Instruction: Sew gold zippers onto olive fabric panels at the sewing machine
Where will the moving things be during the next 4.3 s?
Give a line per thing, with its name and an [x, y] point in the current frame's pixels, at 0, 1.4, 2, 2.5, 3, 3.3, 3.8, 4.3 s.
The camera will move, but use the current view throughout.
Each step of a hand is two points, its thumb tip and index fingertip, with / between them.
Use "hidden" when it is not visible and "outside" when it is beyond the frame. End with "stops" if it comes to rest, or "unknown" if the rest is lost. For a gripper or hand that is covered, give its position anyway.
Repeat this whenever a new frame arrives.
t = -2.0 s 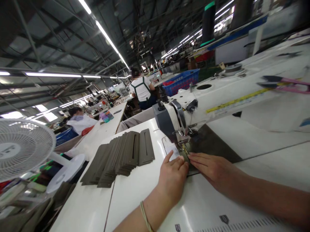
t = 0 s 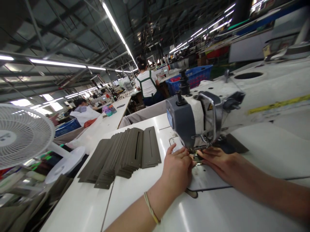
olive fabric panel with gold zipper and trim: [223, 147] [240, 167] [239, 172] [249, 185] [254, 185] [258, 188] [247, 182] [247, 176]
left hand: [194, 162]/[195, 165] [192, 170]/[196, 172] outside/[309, 203] [193, 168]/[195, 162] [198, 163]/[201, 165] [200, 164]/[202, 164] [196, 158]/[198, 163] [196, 158]/[198, 162]

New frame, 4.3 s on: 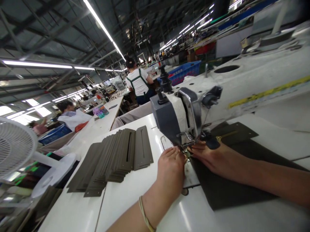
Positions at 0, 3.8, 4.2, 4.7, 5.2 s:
olive fabric panel with gold zipper: hidden hidden outside [269, 230] outside
olive slotted zipper trim strip: [143, 147] [165, 176] [165, 182] stops
left hand: [186, 155]/[188, 159] outside/[191, 213] outside [226, 192]/[221, 192] [238, 199]/[232, 190]

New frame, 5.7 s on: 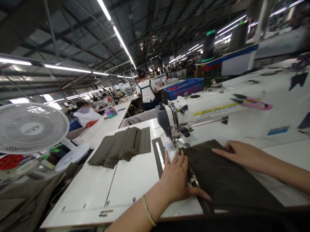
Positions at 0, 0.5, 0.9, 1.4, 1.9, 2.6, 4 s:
olive fabric panel with gold zipper: [225, 179] [220, 176] [219, 172] [216, 170] [213, 171] [222, 174] [216, 174]
olive slotted zipper trim strip: [158, 155] [158, 155] [158, 155] [161, 155] [173, 177] [174, 179] [192, 179]
left hand: [214, 198]/[189, 155] [213, 196]/[185, 150] [210, 193]/[188, 152] [190, 196]/[177, 167] [174, 205]/[174, 179] outside/[173, 172] [181, 160]/[184, 158]
right hand: [210, 146]/[226, 153] [219, 150]/[219, 152] [197, 167]/[187, 153] [193, 166]/[186, 153] [186, 164]/[177, 154] [198, 188]/[193, 157] [198, 169]/[184, 154]

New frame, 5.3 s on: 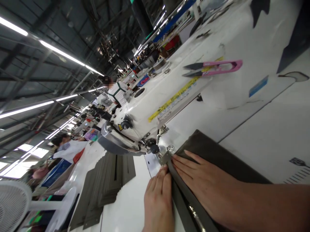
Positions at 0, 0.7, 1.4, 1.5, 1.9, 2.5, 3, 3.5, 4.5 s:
olive fabric panel with gold zipper: [213, 174] [205, 178] [190, 168] [190, 168] [193, 169] [193, 167] [197, 169] [196, 164] [198, 167]
olive slotted zipper trim strip: [184, 197] [185, 199] [176, 187] [175, 186] [178, 187] [177, 186] [180, 187] [179, 181] [174, 179]
left hand: [165, 184]/[171, 173] [169, 178]/[171, 172] [164, 170]/[167, 165] [163, 170]/[167, 166] [165, 169]/[168, 165] [162, 170]/[165, 164] [166, 169]/[168, 166] [166, 169]/[167, 165] [174, 190]/[175, 179]
right hand: [177, 191]/[166, 170] [185, 180]/[162, 173] [179, 173]/[156, 167] [179, 172]/[156, 167] [180, 172]/[157, 166] [179, 171]/[157, 164] [179, 171]/[158, 164] [177, 167]/[159, 162] [208, 223]/[189, 221]

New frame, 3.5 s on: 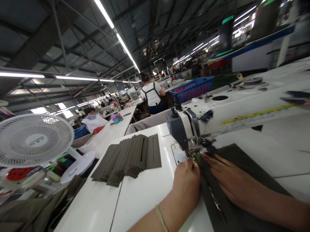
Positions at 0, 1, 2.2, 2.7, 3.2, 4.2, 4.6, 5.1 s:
olive fabric panel with gold zipper: [240, 182] [247, 184] [230, 162] [223, 159] [225, 162] [229, 164] [228, 161] [231, 161]
olive slotted zipper trim strip: [210, 188] [210, 183] [200, 164] [201, 169] [204, 169] [208, 168] [205, 169] [202, 167]
left hand: [195, 172]/[197, 169] [204, 193]/[207, 184] [190, 169]/[195, 167] [194, 179]/[198, 170] [198, 179]/[203, 174] [198, 178]/[207, 175] [197, 181]/[204, 170] [199, 183]/[204, 179]
right hand: [213, 175]/[194, 162] outside/[220, 225] [221, 186]/[206, 187] [204, 161]/[201, 167] [205, 156]/[206, 162] unknown

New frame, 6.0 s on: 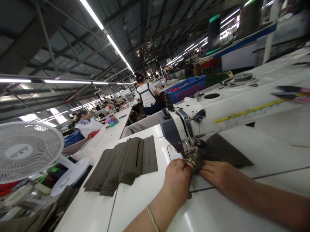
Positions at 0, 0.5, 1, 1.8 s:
right hand: [206, 172]/[199, 180] [219, 167]/[203, 164] [207, 164]/[195, 163] [203, 161]/[193, 164]

